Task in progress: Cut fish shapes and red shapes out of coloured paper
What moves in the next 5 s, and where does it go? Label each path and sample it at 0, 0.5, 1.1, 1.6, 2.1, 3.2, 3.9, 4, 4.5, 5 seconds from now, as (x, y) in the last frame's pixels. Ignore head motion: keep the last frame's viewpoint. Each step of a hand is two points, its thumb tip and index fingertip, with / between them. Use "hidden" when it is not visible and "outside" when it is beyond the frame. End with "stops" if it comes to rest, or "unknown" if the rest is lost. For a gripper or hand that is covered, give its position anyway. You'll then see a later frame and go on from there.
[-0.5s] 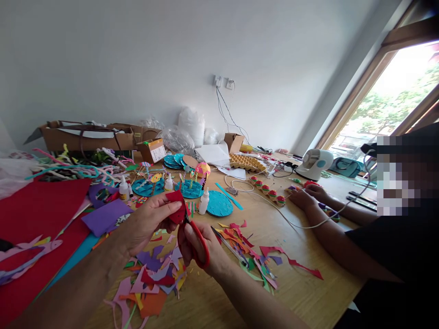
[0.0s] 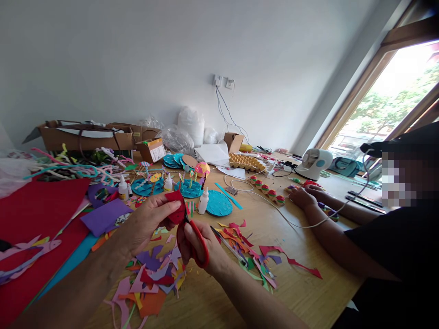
small red paper piece: (176, 207) (175, 206) (176, 206) (174, 207) (172, 207) (164, 210) (177, 194) (176, 194) (176, 197) (175, 198)
left hand: (186, 203)/(182, 208) (186, 203)/(182, 210) (186, 203)/(183, 211) (183, 204)/(180, 211) (182, 204)/(181, 208) (175, 210)/(168, 217) (184, 200)/(180, 204) (183, 199)/(178, 205) (181, 201)/(175, 208) (180, 202)/(172, 211)
right hand: (184, 223)/(180, 244) (184, 223)/(183, 245) (183, 223)/(182, 244) (180, 224)/(183, 246) (176, 224)/(184, 247) (172, 233)/(185, 251) (182, 220)/(187, 245) (179, 222)/(187, 245) (177, 224)/(185, 245) (175, 226)/(185, 246)

